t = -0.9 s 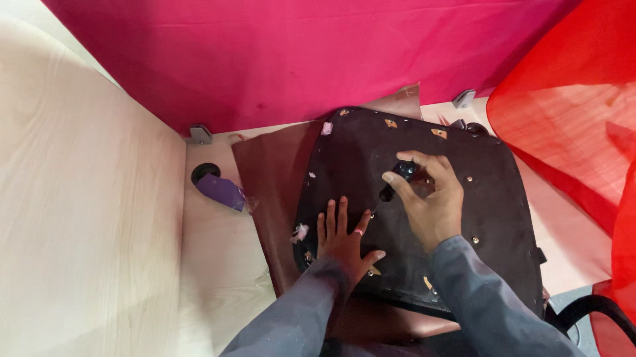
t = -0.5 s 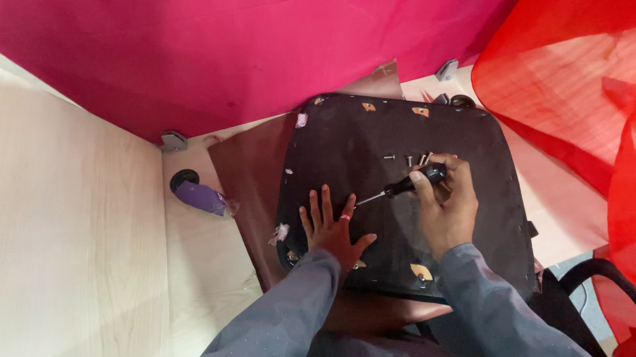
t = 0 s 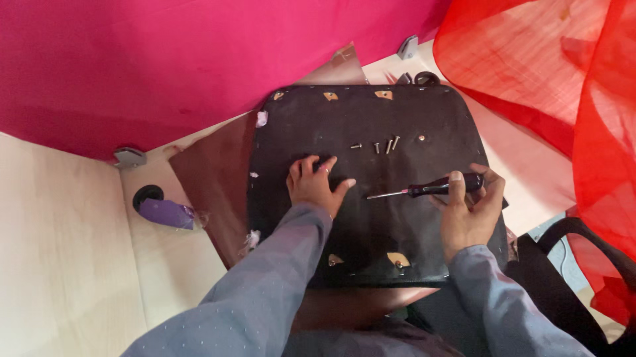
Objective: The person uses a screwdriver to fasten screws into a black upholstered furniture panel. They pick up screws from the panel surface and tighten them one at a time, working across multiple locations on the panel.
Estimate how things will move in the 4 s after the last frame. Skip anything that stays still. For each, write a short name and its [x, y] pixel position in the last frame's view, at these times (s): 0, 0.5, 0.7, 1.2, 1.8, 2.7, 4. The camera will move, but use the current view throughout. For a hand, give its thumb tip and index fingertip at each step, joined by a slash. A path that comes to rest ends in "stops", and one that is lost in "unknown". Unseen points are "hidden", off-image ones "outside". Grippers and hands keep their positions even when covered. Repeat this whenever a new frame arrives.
black-handled screwdriver: [427, 188] [422, 176] [412, 165] [379, 155] [375, 153] [367, 120] [365, 115]
short metal screw: [357, 146] [357, 147] [338, 140] [305, 140] [314, 139] [322, 144] [319, 139]
left hand: [352, 184]/[335, 159] [356, 151]/[357, 144] [340, 142]/[340, 137] [315, 136]/[312, 131] [317, 141]/[316, 136] [323, 146]/[318, 129] [322, 145]/[322, 138]
right hand: [455, 176]/[472, 169] [451, 156]/[464, 148] [440, 144]/[451, 133] [404, 132]/[413, 121] [399, 131]/[407, 120] [384, 110]/[397, 91] [383, 103]/[394, 88]

